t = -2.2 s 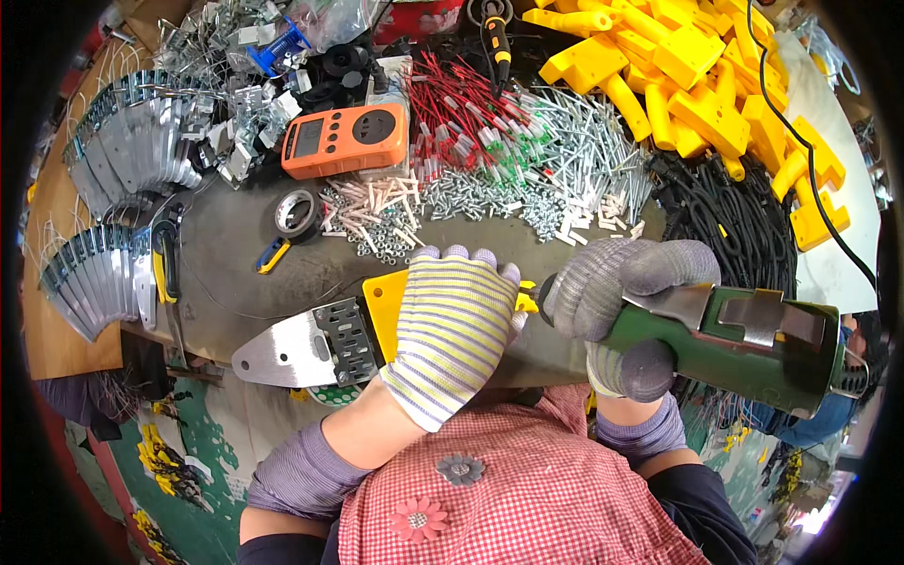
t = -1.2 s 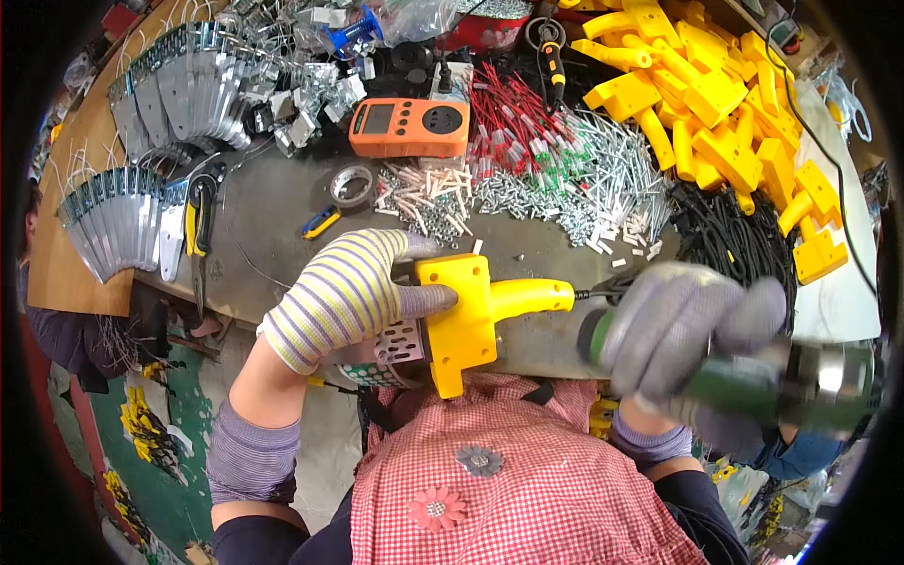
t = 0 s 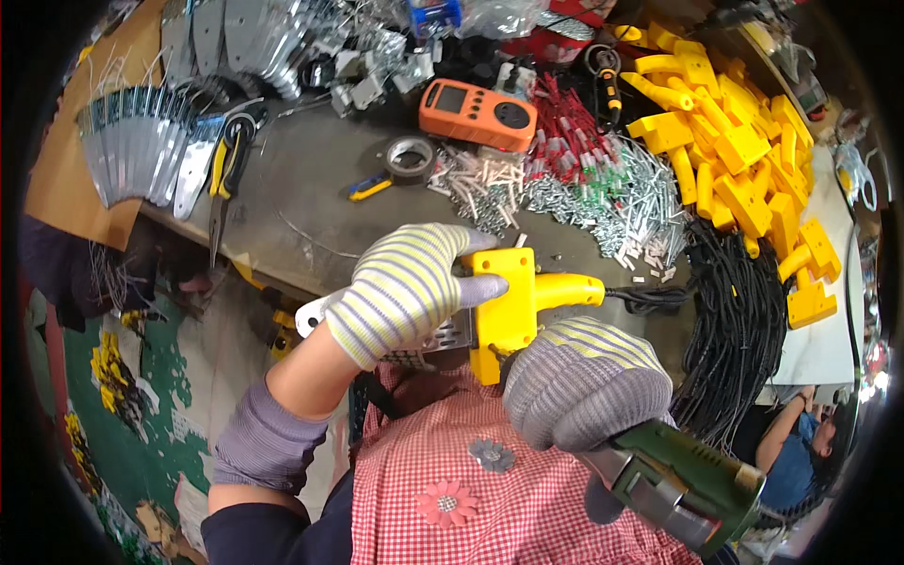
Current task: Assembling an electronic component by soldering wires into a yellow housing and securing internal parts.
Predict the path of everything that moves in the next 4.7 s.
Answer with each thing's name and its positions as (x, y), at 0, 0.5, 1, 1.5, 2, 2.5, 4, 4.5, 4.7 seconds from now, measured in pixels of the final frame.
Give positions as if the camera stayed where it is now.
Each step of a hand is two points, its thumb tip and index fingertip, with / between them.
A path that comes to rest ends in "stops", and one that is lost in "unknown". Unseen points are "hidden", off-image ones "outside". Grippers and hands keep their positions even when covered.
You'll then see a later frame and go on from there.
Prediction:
yellow tool housing with metal blade: (504, 307) (510, 302) (516, 340) (512, 339) (527, 330) (520, 330) (507, 323) (506, 325) (521, 314)
green electric screwdriver: (653, 463) (645, 462) (687, 396) (680, 409) (714, 343) (685, 383) (661, 309) stops
left hand: (498, 287)/(481, 243) (504, 288)/(492, 240) (516, 328)/(528, 275) (517, 332)/(525, 279) (517, 333)/(517, 283) (510, 328)/(514, 276) (442, 220)/(440, 210) (443, 221)/(446, 219) (441, 300)/(444, 292)
right hand: (533, 454)/(530, 449) (534, 435)/(513, 421) (589, 424)/(589, 387) (557, 376)/(547, 369) (687, 361)/(663, 328) (607, 451)/(612, 357) (729, 303)/(705, 280) stops

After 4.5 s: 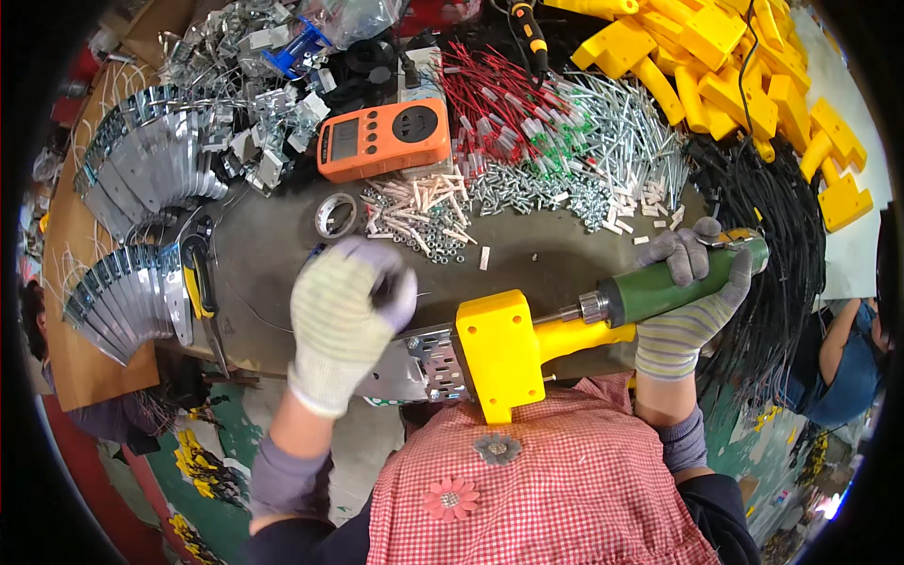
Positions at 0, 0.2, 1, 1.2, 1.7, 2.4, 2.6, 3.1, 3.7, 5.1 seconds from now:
green electric screwdriver: (670, 282) (671, 282) (670, 278) (671, 278) (671, 278) (667, 281) (667, 280) (668, 284) (668, 283) (673, 347)
left hand: (394, 273)/(392, 274) (422, 352)/(418, 349) (440, 357)/(425, 339) (441, 360)/(433, 336) (438, 360)/(435, 339) (442, 362)/(434, 344) (443, 363)/(435, 343) (444, 371)/(441, 343) (435, 359)/(440, 345) (444, 265)/(458, 253)
right hand: (750, 252)/(716, 232) (750, 247)/(715, 227) (748, 239)/(712, 226) (746, 239)/(713, 225) (744, 238)/(710, 222) (745, 236)/(711, 229) (747, 236)/(711, 229) (750, 244)/(712, 230) (744, 241)/(718, 226) (756, 321)/(726, 297)

